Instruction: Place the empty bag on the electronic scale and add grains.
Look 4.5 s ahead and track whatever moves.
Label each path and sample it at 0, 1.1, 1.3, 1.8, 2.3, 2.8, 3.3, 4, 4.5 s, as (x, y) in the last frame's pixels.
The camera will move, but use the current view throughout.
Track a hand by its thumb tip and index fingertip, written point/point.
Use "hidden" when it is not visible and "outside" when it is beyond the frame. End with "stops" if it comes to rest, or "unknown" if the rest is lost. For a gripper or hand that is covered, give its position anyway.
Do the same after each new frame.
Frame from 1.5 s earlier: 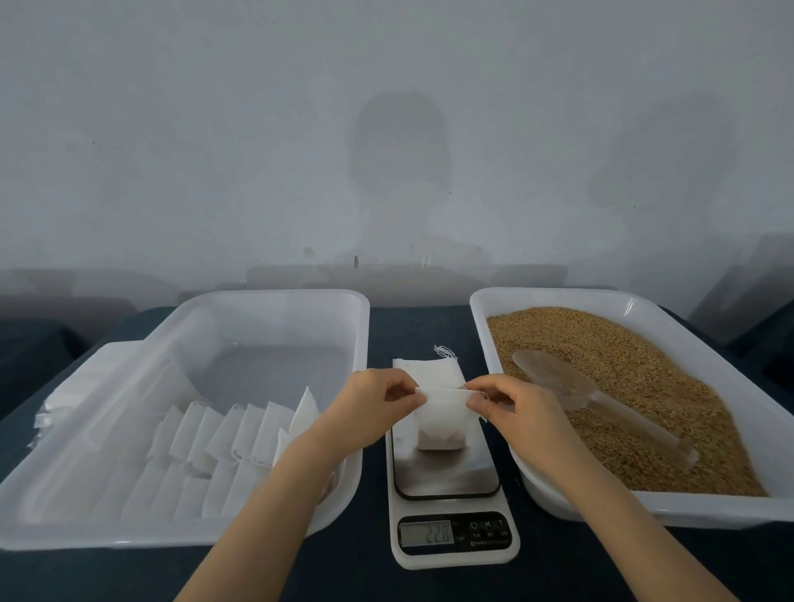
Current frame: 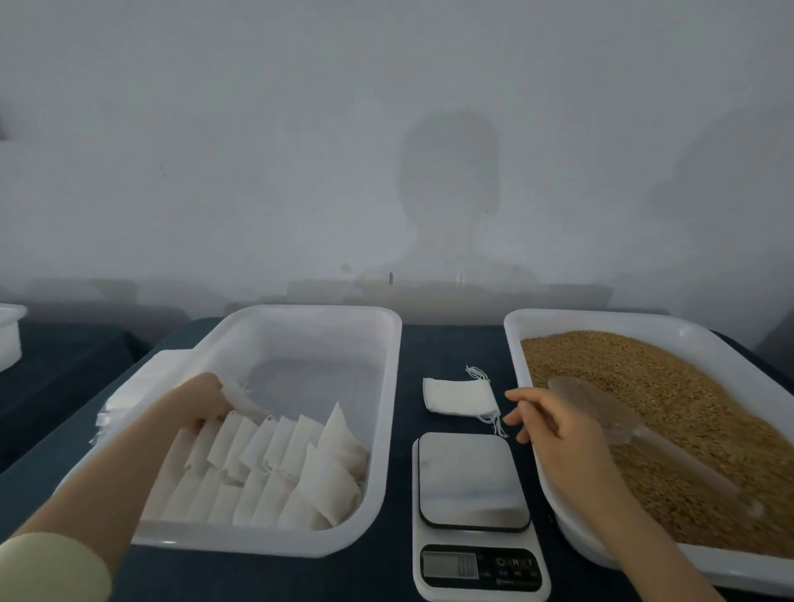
white drawstring bag: (458, 396) (476, 362) (463, 346) (501, 437) (488, 445) (472, 442) (474, 442) (479, 451) (463, 457)
left hand: (231, 415)/(222, 415) (449, 359)/(444, 359) (448, 352)/(449, 345) (474, 395)/(494, 425) (486, 435)/(482, 442) (488, 443)/(482, 444) (473, 417)/(463, 427) (510, 485)/(502, 394) (501, 464)/(489, 421)
right hand: (520, 408)/(504, 396) (560, 396)/(543, 384) (551, 395)/(536, 384) (508, 413)/(499, 388) (503, 411)/(508, 390) (471, 417)/(472, 414) (495, 448)/(489, 440) (480, 437)/(485, 454) (626, 440)/(637, 424)

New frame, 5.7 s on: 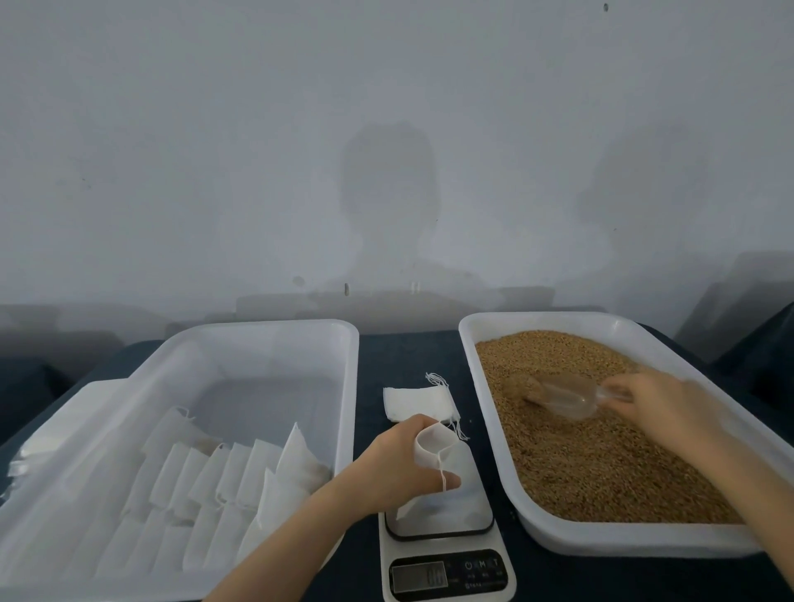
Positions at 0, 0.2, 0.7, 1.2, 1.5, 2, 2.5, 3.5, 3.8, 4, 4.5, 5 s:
white drawstring bag: (429, 464) (431, 464) (431, 470) (427, 474) (425, 478) (426, 481) (424, 472) stops
clear plastic scoop: (597, 396) (589, 399) (607, 413) (540, 417) (531, 414) (502, 403) (476, 380) (606, 443) (605, 444) (608, 448) (624, 439) (624, 440)
left hand: (462, 475)/(447, 423) (463, 474)/(450, 424) (466, 481)/(452, 427) (468, 479)/(448, 429) (468, 478)/(448, 431) (473, 477)/(452, 439) (459, 460)/(443, 432) stops
right hand: (592, 401)/(593, 391) (587, 406)/(584, 396) (618, 433)/(608, 410) (552, 429)/(535, 408) (532, 417)/(518, 406) (501, 395)/(505, 394) (522, 353)/(505, 366) (616, 451)/(603, 426) (609, 442)/(595, 424) (615, 450)/(601, 432) (643, 456)/(626, 428) (639, 457)/(620, 426)

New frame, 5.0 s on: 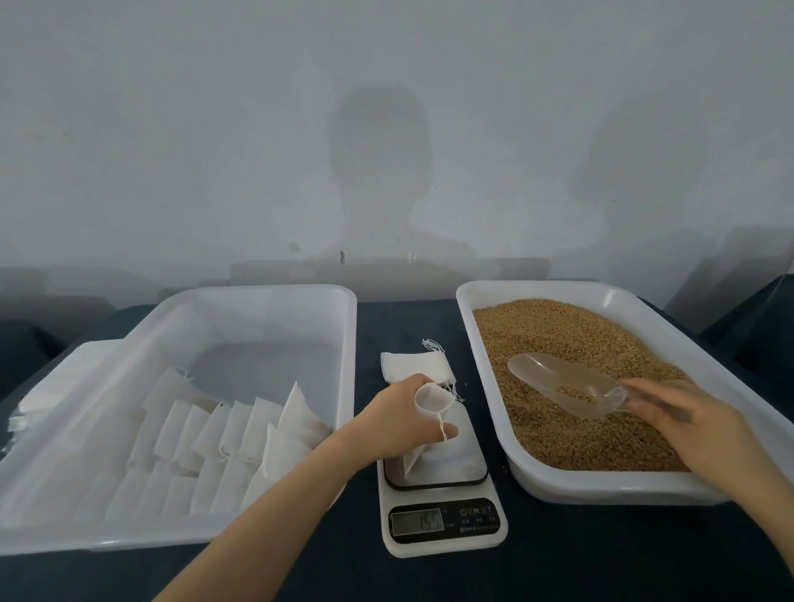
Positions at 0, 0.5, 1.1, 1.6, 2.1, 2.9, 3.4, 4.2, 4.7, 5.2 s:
white drawstring bag: (426, 428) (426, 429) (423, 430) (423, 430) (422, 430) (422, 429) (422, 430) (427, 429) (425, 418) (445, 433)
clear plastic scoop: (617, 395) (561, 355) (521, 359) (508, 352) (486, 340) (505, 329) (602, 363) (594, 394) stops
left hand: (457, 424)/(442, 388) (459, 425)/(443, 390) (458, 423)/(440, 389) (461, 420)/(445, 392) (458, 412)/(440, 387) (456, 412)/(438, 383) (456, 411)/(438, 383) (439, 422)/(441, 395) (431, 415)/(437, 367) (448, 423)/(434, 359)
right hand: (630, 412)/(613, 384) (576, 355)/(551, 334) (520, 346)/(511, 341) (499, 328)/(500, 337) (479, 322)/(483, 318) (532, 313)/(535, 302) (601, 360)/(598, 361) (445, 382)/(424, 388) (443, 405)/(446, 410) (440, 411)/(446, 403)

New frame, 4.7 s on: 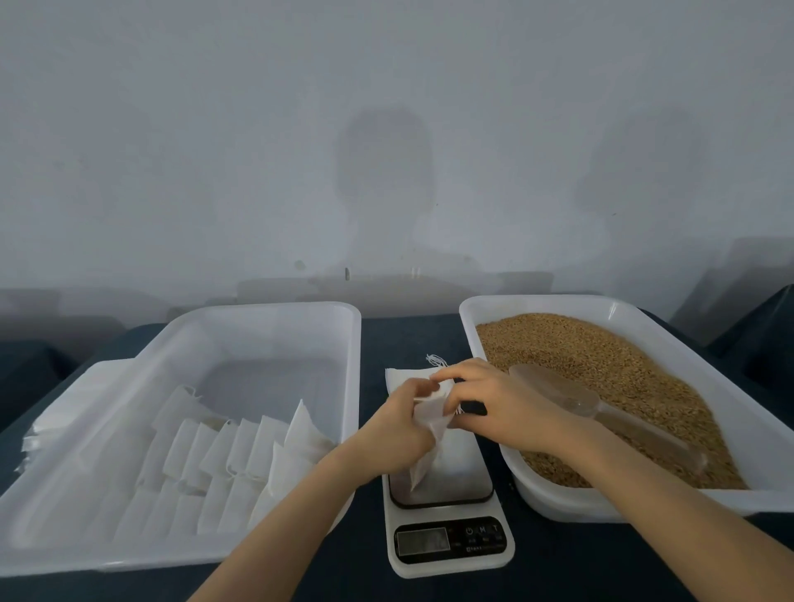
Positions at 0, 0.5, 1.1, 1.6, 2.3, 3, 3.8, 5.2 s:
white drawstring bag: (429, 434) (450, 450) (447, 441) (447, 434) (435, 435) (433, 434) (434, 434) (209, 402)
left hand: (436, 431)/(440, 383) (452, 440)/(437, 375) (440, 416)/(442, 398) (428, 401)/(440, 397) (407, 416)/(416, 414) (410, 408)/(413, 407) (410, 408)/(414, 406) (201, 420)/(187, 423)
right hand: (447, 421)/(450, 427) (443, 428)/(449, 420) (450, 426)/(461, 416) (460, 421)/(467, 416) (451, 414)/(448, 409) (459, 410)/(454, 404) (459, 410)/(454, 404) (475, 385)/(472, 386)

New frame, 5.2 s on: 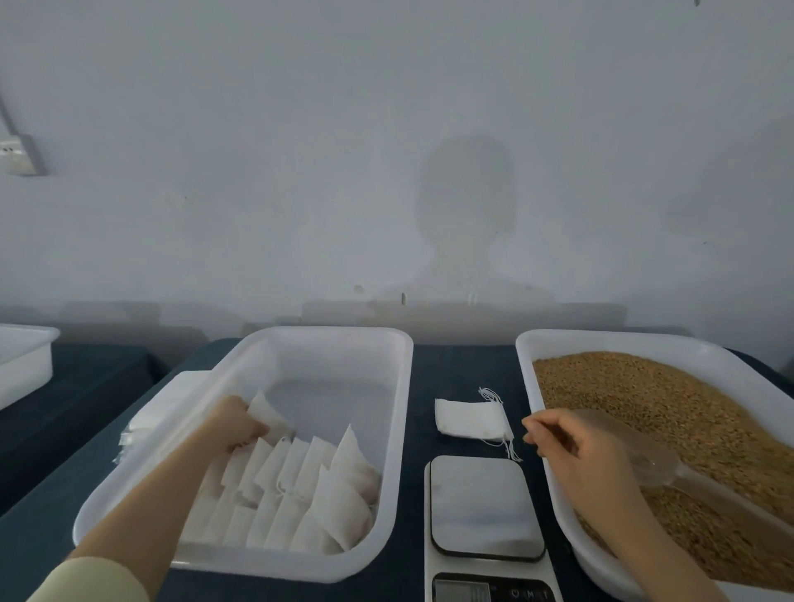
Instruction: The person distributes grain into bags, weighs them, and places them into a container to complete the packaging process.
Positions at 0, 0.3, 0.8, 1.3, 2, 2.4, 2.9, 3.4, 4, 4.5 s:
white drawstring bag: (470, 418) (470, 418) (470, 418) (486, 420) (489, 421) (493, 464) (472, 462) (478, 463) (485, 456) (503, 460)
left hand: (260, 433)/(248, 435) (264, 438)/(245, 433) (464, 405)/(463, 409) (465, 427)/(457, 412) (486, 420)/(488, 423) (492, 429)/(504, 443) (484, 436)/(485, 447) (484, 425)/(489, 446) (484, 443)/(469, 460) (527, 509)/(520, 431)
right hand: (525, 430)/(521, 432) (528, 428)/(525, 433) (589, 402)/(578, 402) (587, 404)/(575, 405) (505, 398)/(493, 413) (484, 421)/(476, 417) (479, 438)/(472, 421) (486, 438)/(476, 437) (496, 452)/(478, 446) (515, 459)/(534, 485)

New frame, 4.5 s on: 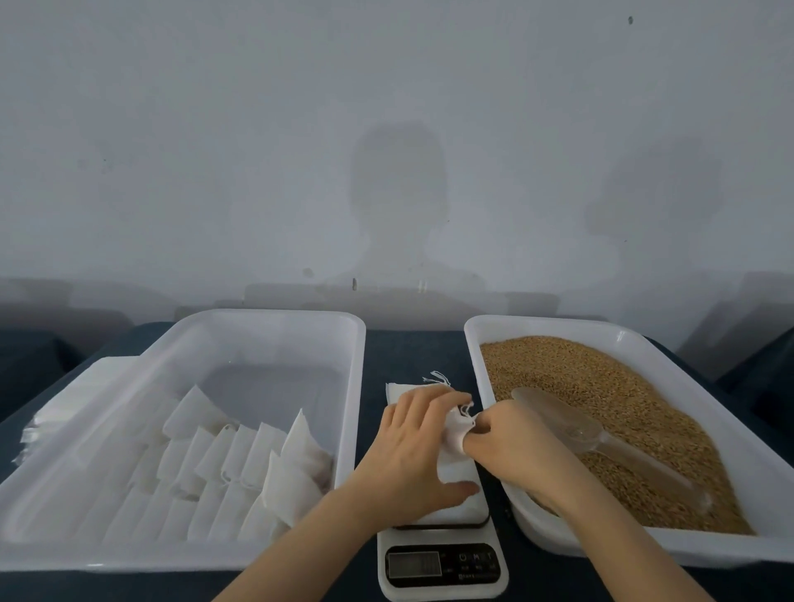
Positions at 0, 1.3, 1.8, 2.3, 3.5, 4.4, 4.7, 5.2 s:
white drawstring bag: (455, 436) (429, 440) (430, 440) (429, 443) (429, 450) (433, 445) (438, 455) (440, 453)
clear plastic scoop: (599, 438) (716, 407) (610, 419) (606, 423) (553, 400) (529, 363) (499, 366) (549, 340)
left hand: (477, 479)/(472, 407) (445, 455)/(439, 402) (446, 457)/(443, 406) (447, 458)/(442, 406) (448, 459)/(446, 410) (484, 436)/(467, 397) (472, 441)/(453, 409) (466, 440)/(450, 415)
right hand: (467, 434)/(485, 456) (738, 403)/(684, 378) (603, 415)/(586, 384) (600, 425)/(586, 398) (549, 413)/(527, 383) (524, 356)/(507, 352) (516, 344)/(494, 357) (580, 355)/(554, 329)

